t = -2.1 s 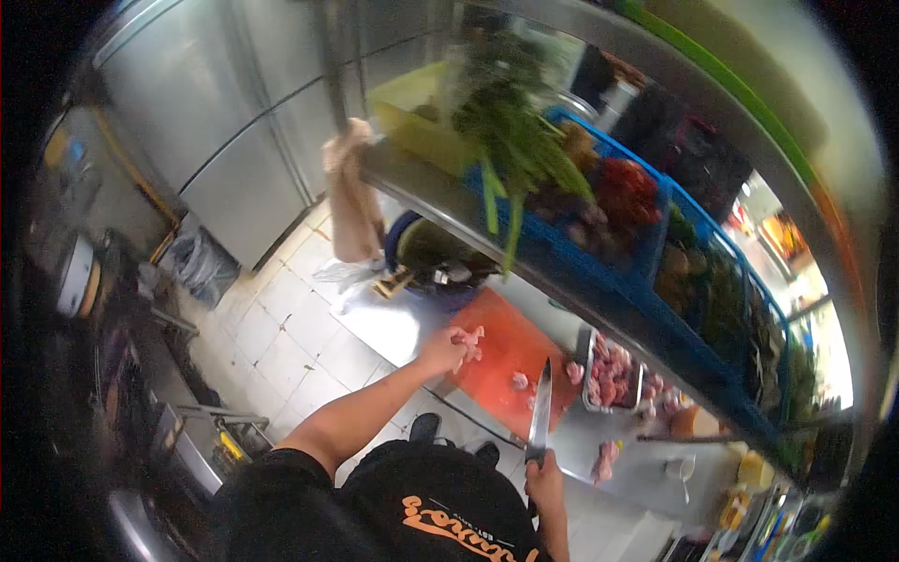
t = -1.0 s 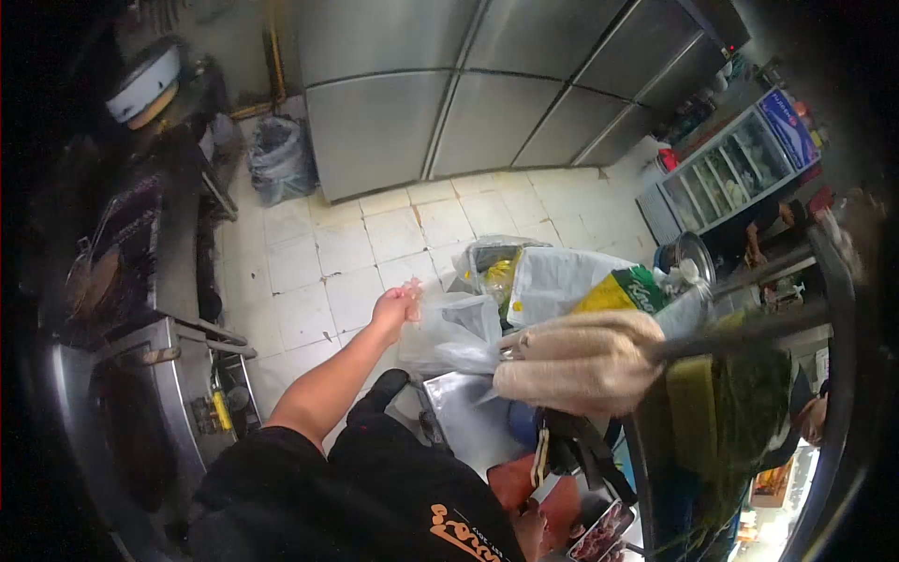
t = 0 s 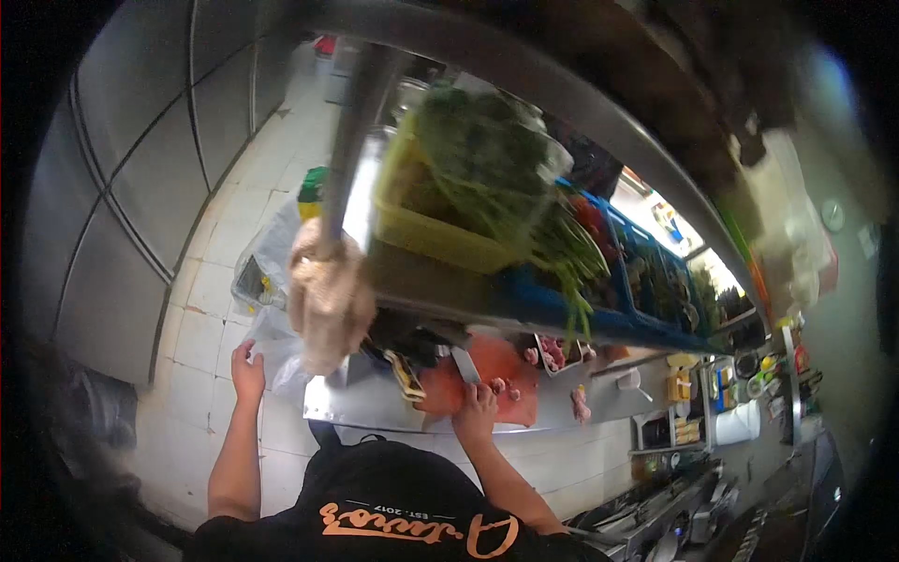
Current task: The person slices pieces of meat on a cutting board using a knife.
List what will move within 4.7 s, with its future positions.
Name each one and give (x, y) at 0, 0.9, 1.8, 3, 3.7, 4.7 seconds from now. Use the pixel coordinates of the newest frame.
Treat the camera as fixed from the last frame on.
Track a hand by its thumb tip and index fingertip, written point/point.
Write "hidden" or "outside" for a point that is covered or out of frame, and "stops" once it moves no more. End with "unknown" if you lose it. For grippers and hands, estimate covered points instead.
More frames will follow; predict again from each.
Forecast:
large kitchen knife: (469, 374) (559, 424) (545, 423) (526, 419) (506, 402) (535, 418)
small chunk of raw meat: (499, 385) hidden (502, 396) (491, 404) (488, 403) (498, 400)
left hand: (258, 358)/(250, 342) (501, 407)/(507, 388) (504, 394)/(503, 390) (498, 407)/(496, 404) (483, 413)/(487, 404) (496, 402)/(494, 399)
right hand: (462, 402)/(468, 383) (548, 456)/(554, 450) (554, 447)/(550, 437) (544, 437)/(539, 428) (521, 423)/(521, 415) (556, 436)/(552, 428)

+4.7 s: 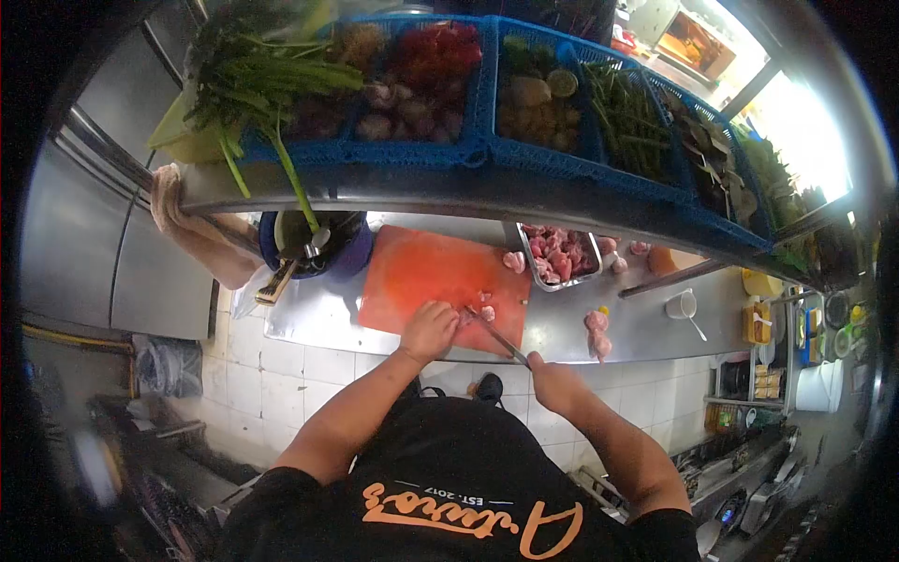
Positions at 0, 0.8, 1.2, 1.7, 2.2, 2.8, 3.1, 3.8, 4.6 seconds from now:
large kitchen knife: (508, 347) (492, 341) (464, 324) (489, 331) (454, 311) (472, 330) (483, 343) (496, 352) (491, 319)
small chunk of raw meat: (464, 319) (453, 324) (447, 320) (443, 316) (444, 314) (446, 311) (446, 315) (459, 300) (477, 305)
left hand: (455, 321)/(452, 317) (444, 327)/(443, 317) (443, 326)/(443, 318) (438, 319)/(437, 310) (437, 317)/(434, 311) (440, 317)/(438, 310) (436, 318)/(434, 312) (439, 311)/(438, 303) (474, 322)/(473, 314)
right hand: (535, 375)/(536, 363) (521, 368)/(517, 357) (493, 351)/(490, 341) (512, 364)/(513, 349) (482, 335)/(475, 316) (494, 359)/(491, 347) (513, 371)/(514, 360) (519, 383)/(522, 370) (509, 359)/(510, 349)

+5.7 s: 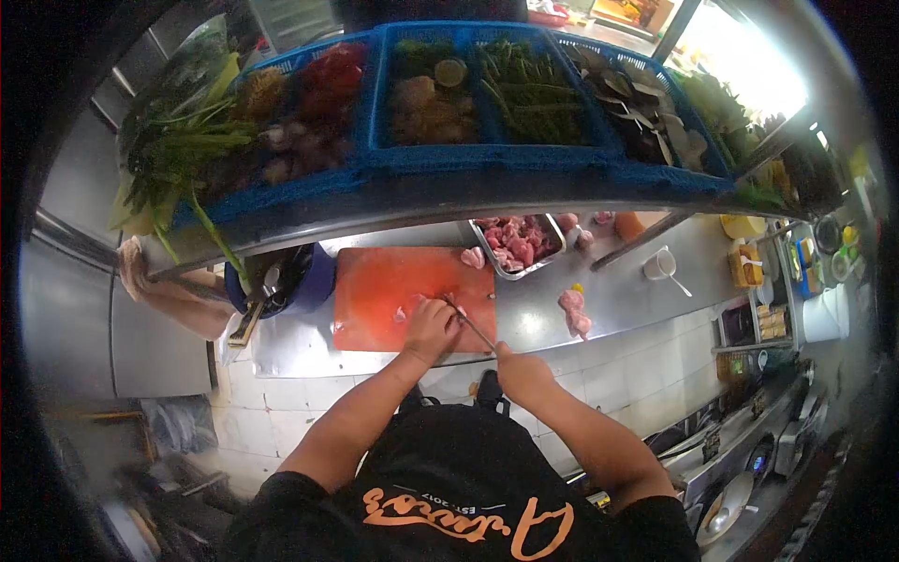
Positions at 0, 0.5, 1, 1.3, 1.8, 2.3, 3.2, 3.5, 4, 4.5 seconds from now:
large kitchen knife: (482, 337) (488, 343) (489, 342) (514, 336) (473, 363) (562, 341) (585, 359) (556, 338) (483, 349) (452, 355)
small chunk of raw meat: (449, 305) (451, 306) (447, 310) (438, 307) (414, 298) hidden hidden hidden hidden hidden
round chunk of raw meat: (473, 257) (473, 257) (473, 257) (473, 257) (473, 257) (473, 257) (477, 257) (453, 305) (412, 327) (405, 329)
left hand: (456, 319)/(452, 313) (455, 316)/(452, 312) (444, 313)/(440, 310) (427, 314)/(410, 291) (418, 291)/(409, 283) (477, 195)/(474, 215) (485, 260)/(474, 256) (461, 312)/(457, 303) (417, 330)/(415, 319) (410, 334)/(406, 325)
right hand: (506, 366)/(506, 357) (509, 372)/(511, 364) (511, 374)/(506, 353) (524, 355)/(521, 334) (473, 372)/(473, 366) (569, 379)/(572, 369) (579, 394)/(581, 388) (566, 373)/(566, 363) (510, 372)/(509, 358) (470, 386)/(483, 363)

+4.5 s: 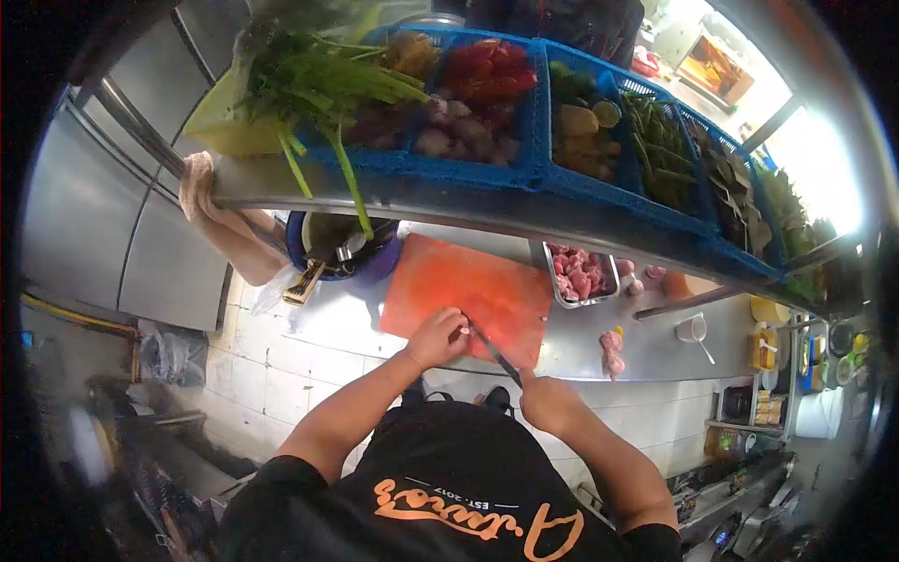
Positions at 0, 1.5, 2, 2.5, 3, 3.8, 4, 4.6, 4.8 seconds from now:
large kitchen knife: (506, 365) (526, 347) (503, 355) (507, 358) (475, 325) (483, 339) (479, 339) (466, 329) (460, 320)
right hand: (516, 398)/(531, 380) (530, 373)/(530, 361) (514, 382)/(516, 364) (535, 396)/(532, 377) (492, 356)/(493, 349) (508, 371)/(505, 357) (502, 372)/(501, 361) (489, 363)/(487, 351) (485, 348)/(485, 332)

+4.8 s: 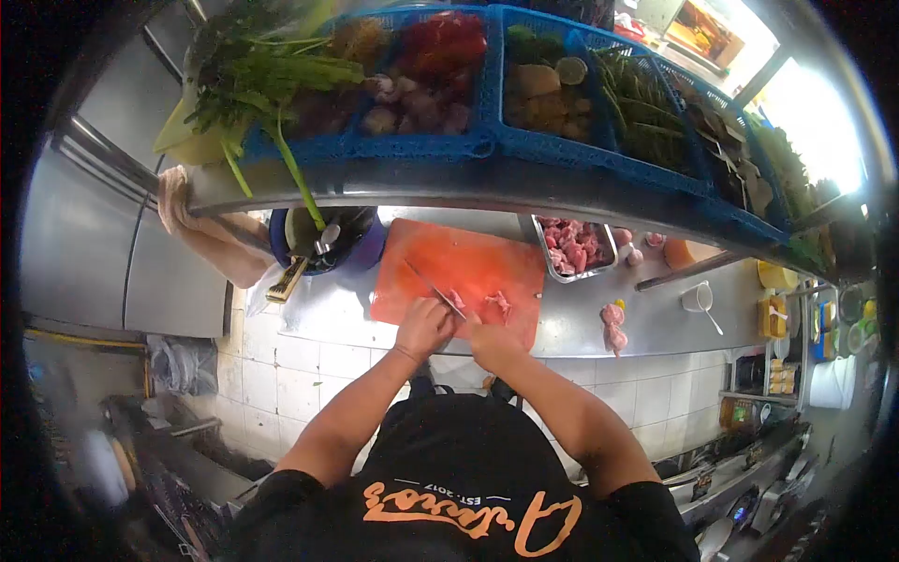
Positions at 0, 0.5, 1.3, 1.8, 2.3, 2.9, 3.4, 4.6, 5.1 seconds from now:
large kitchen knife: (451, 303) (474, 322) (486, 326) (454, 307) (459, 316) (469, 334) (492, 345) (532, 326) (600, 389)
round chunk of raw meat: (455, 305) (466, 327) (450, 316) (450, 318) (479, 315) (483, 312) (489, 310) (477, 280) hidden
left hand: (449, 319)/(448, 310) (463, 329)/(460, 318) (440, 310)/(437, 306) (441, 310)/(438, 304) (440, 310)/(435, 307) (440, 326)/(438, 319) (435, 310)/(434, 304) (460, 249)/(468, 264) (616, 157)/(604, 168)
right hand: (478, 330)/(477, 314) (502, 347)/(495, 333) (514, 364)/(514, 348) (479, 332)/(477, 319) (483, 347)/(483, 332) (500, 360)/(494, 346) (523, 375)/(521, 358) (544, 368)/(547, 360) (585, 425)/(590, 421)

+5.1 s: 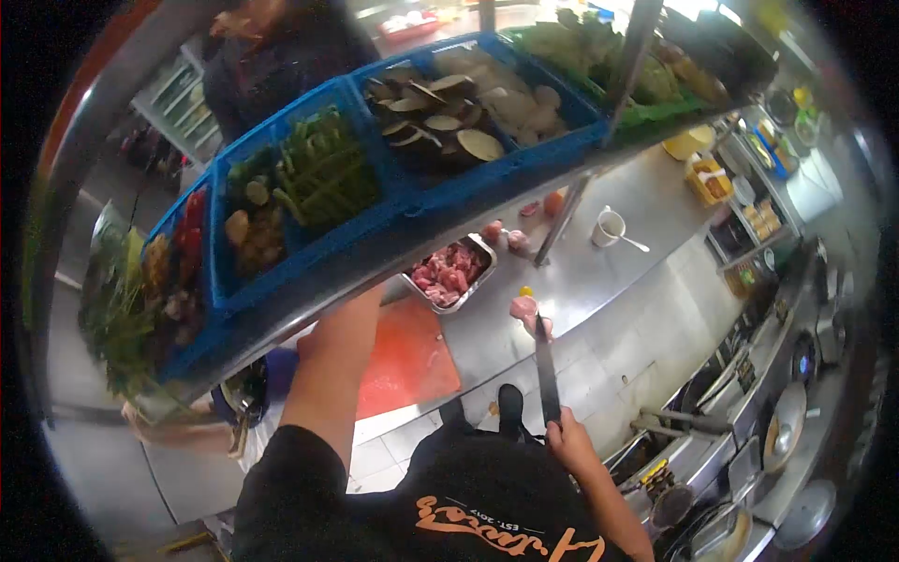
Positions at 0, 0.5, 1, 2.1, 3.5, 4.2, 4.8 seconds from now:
large kitchen knife: (548, 382) (596, 423) (594, 411) (605, 399) (415, 363) (412, 356) (418, 360)
long piece of raw meat: (530, 315) (530, 315) (530, 315) (532, 333) (392, 392) stops
left hand: (410, 179)/(410, 196) (436, 361)/(435, 355) (479, 246)/(482, 232) (532, 317)/(541, 327) (375, 386)/(377, 404) (386, 384)/(388, 397) (380, 375)/(385, 383)
right hand: (552, 423)/(556, 416) (576, 453)/(578, 453) (577, 444)/(583, 442) (599, 432)/(604, 426) (449, 388)/(442, 372) (456, 382)/(435, 373) (533, 339)/(532, 322)

